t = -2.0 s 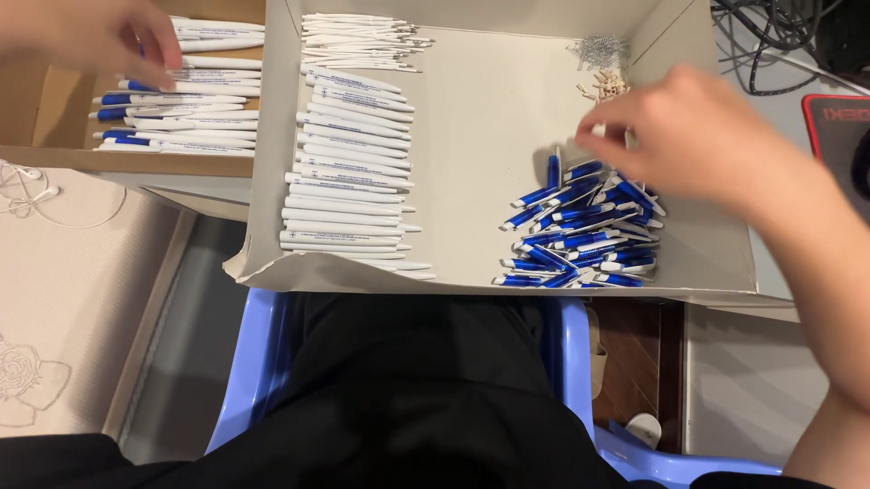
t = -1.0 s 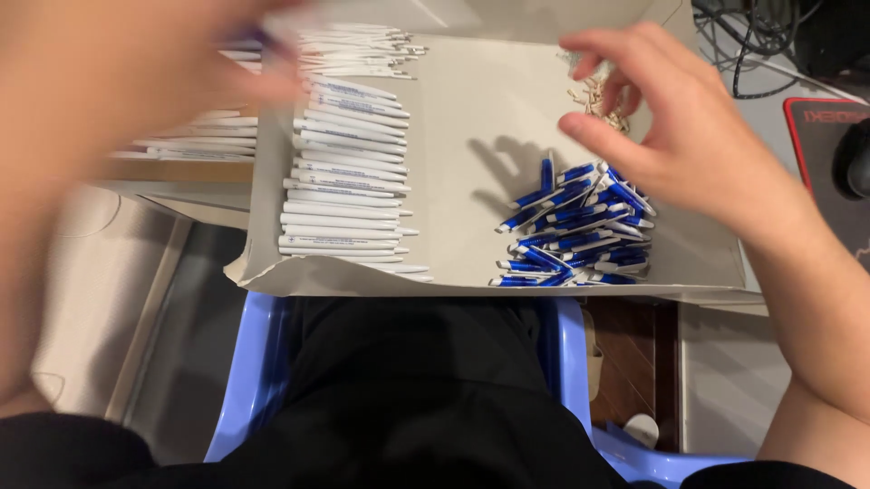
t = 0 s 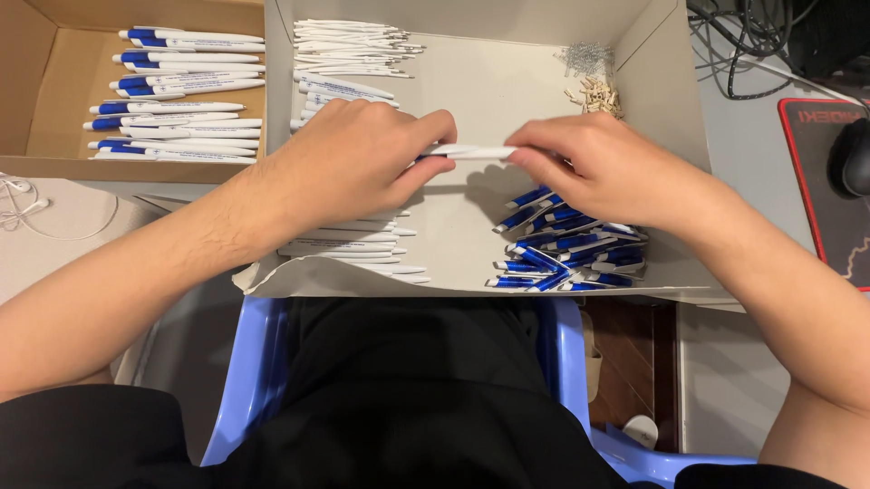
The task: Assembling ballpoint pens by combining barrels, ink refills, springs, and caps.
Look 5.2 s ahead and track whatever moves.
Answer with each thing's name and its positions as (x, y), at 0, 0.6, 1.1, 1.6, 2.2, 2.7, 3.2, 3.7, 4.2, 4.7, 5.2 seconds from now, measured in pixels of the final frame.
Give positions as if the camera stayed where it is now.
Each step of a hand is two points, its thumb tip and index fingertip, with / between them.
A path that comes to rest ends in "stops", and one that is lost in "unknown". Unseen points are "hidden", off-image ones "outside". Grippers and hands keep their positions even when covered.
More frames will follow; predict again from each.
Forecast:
white pen barrel: (500, 152) (505, 156) (504, 155) (503, 162) (499, 155) (506, 158) (507, 161) (510, 166) (510, 169) (509, 173) (509, 177)
blue pen cap with white clip: (428, 151) (432, 160) hidden hidden (429, 156) (435, 162) (436, 165) (439, 167) (439, 169) stops
left hand: (446, 162)/(429, 146) (438, 172)/(428, 149) (443, 167)/(413, 159) (444, 178)/(403, 172) (445, 189)/(452, 138) (434, 168)/(402, 172) (433, 169)/(399, 175) (435, 173)/(405, 178) (436, 173)/(406, 179) (434, 176)/(404, 185) (433, 179)/(405, 186)
right hand: (516, 158)/(508, 164) (526, 152)/(532, 176) (530, 153)/(543, 180) (529, 160)/(550, 188) (522, 155)/(526, 179) (514, 169)/(516, 174) (516, 170)/(520, 165) (514, 174)/(518, 170) (516, 180)/(523, 172) (514, 183)/(522, 174) (516, 188)/(523, 175)

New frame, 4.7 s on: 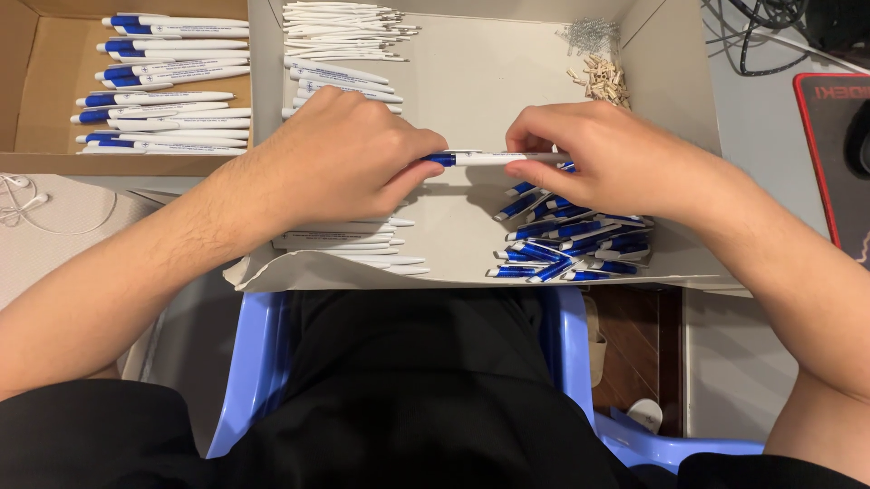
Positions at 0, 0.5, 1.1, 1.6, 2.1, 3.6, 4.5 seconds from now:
white pen barrel: (510, 159) (511, 163) (510, 169) (511, 169) (511, 167) (516, 151) (514, 142)
blue pen cap with white clip: (436, 160) (437, 163) (437, 167) (437, 167) (439, 166) (444, 159) (423, 120)
left hand: (431, 164)/(401, 173) (430, 168)/(402, 175) (430, 174)/(402, 178) (432, 173)/(426, 167) (434, 173)/(434, 165) (432, 164)/(418, 164) (448, 168)/(436, 138)
right hand: (514, 170)/(523, 161) (516, 176)/(524, 161) (508, 186)/(518, 169) (506, 187)/(516, 172) (506, 178)/(498, 167) (520, 164)/(519, 147) (517, 152)/(513, 140)

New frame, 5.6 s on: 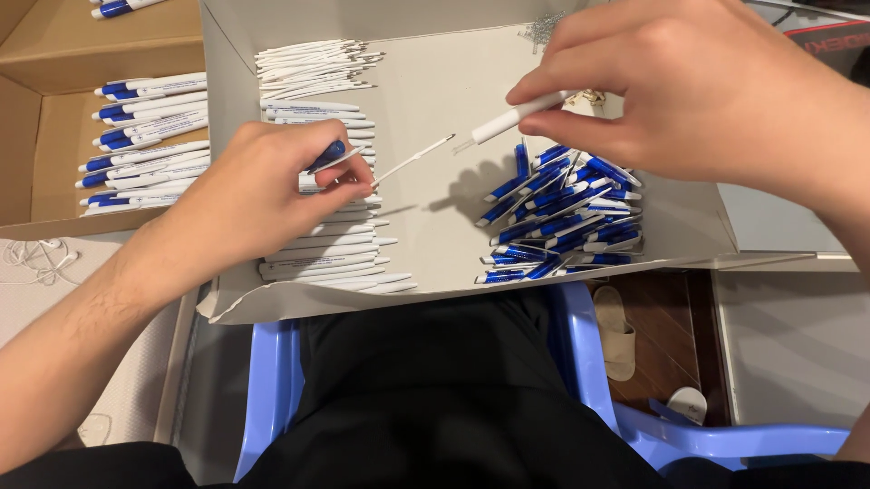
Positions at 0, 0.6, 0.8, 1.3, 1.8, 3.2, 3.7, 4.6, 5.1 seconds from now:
white pen barrel: (521, 114) (555, 135) (566, 168) (512, 135) (321, 159) (315, 166) stops
blue pen cap with white clip: (329, 155) (315, 149) (310, 147) (283, 118) (186, 60) hidden (325, 51) (316, 34) (343, 75)
thin white ink refill: (411, 160) (400, 154) (399, 152) (383, 112) (300, 51) (313, 58) stops
small metal spring: (462, 147) (381, 215) (381, 215) (381, 215) hidden hidden hidden hidden hidden
left hand: (362, 185)/(318, 192) (348, 181)/(332, 187) (343, 178)/(323, 186) (324, 149)/(282, 158) (255, 98)/(196, 115) unknown
right hand: (535, 119)/(520, 100) (554, 142)/(549, 130) (571, 175)/(570, 170) (514, 146)/(519, 141) (334, 157)/(323, 157) (404, 210)/(401, 202) (394, 208)/(402, 212) (446, 120)/(462, 100) outside/(581, 2)

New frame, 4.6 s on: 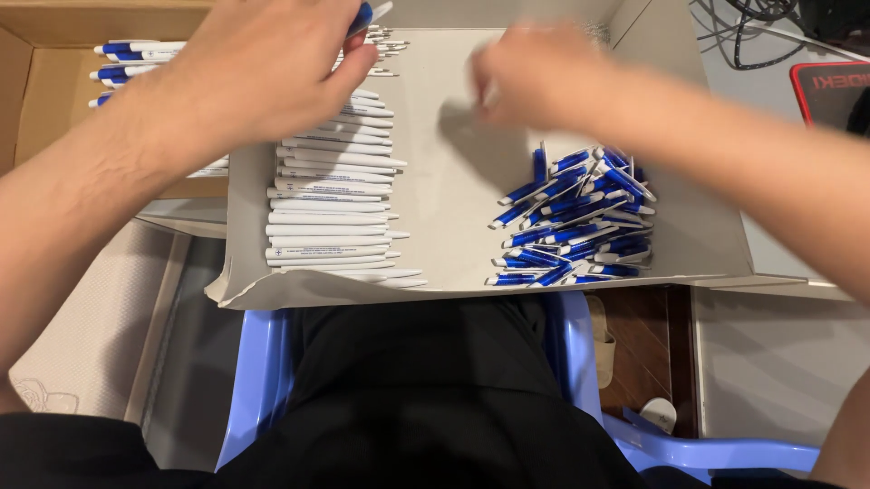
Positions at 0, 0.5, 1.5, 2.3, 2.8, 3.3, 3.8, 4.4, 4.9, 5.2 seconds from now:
blue pen cap with white clip: (362, 18) (387, 62) (501, 119) (540, 150) (579, 165) (575, 162) hidden hidden hidden hidden
white and blue ballpoint pen: hidden hidden hidden hidden hidden hidden (140, 139) (152, 138) (135, 93) outside
left hand: (361, 45)/(330, 49) (383, 77)/(382, 70) (512, 105)/(503, 103) (514, 137)/(547, 135) (562, 184)/(566, 189) (506, 143)/(503, 125) (150, 129)/(148, 105) (159, 142)/(167, 134) (157, 112)/(137, 94) (190, 26)/outside
right hand: (470, 118)/(486, 100) outside/(614, 15) (498, 153)/(471, 137) (603, 47)/(599, 61) (627, 72)/(629, 91) (611, 50)/(641, 77) (555, 125)/(579, 141) (532, 160)/(547, 170) (530, 161)/(546, 173) (522, 156)/(526, 143)

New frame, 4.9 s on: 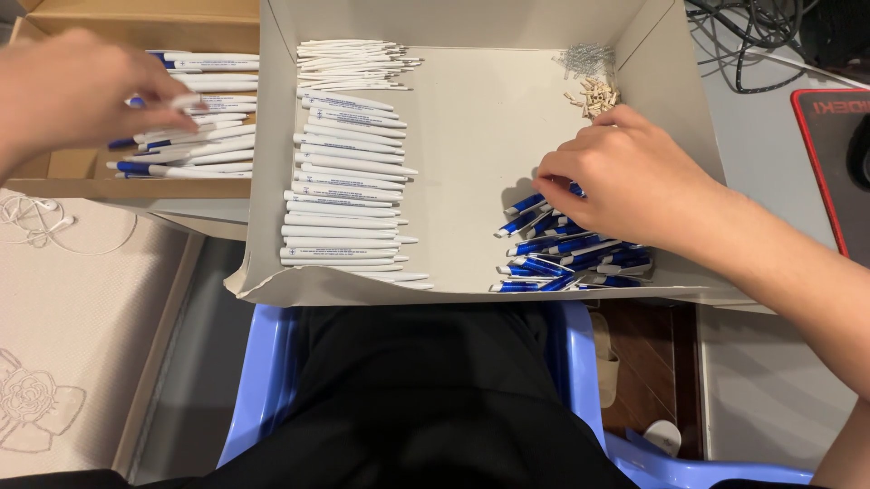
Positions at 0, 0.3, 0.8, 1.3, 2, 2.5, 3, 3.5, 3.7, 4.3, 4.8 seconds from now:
white and blue ballpoint pen: (174, 103) (251, 16) (491, 182) (490, 172) (487, 171) (490, 175) (484, 170) (484, 173) (485, 176) (485, 181) (487, 183)
left hand: (193, 121)/(175, 104) (240, 46)/(278, 3) (482, 212)/(489, 180) (448, 182)/(446, 175) (442, 196)/(444, 153) (456, 191)/(457, 188) (438, 198)/(436, 161) (436, 185)/(428, 175) (437, 185)/(429, 178) stops
right hand: (545, 178)/(559, 190) (538, 173)/(542, 161) (509, 195)/(489, 164) (510, 192)/(498, 175) (520, 170)/(520, 181) (526, 170)/(526, 184) (519, 172)/(516, 180) (511, 179)/(504, 175) (515, 178)/(513, 180) (512, 185)/(512, 186) (513, 181)/(515, 189)

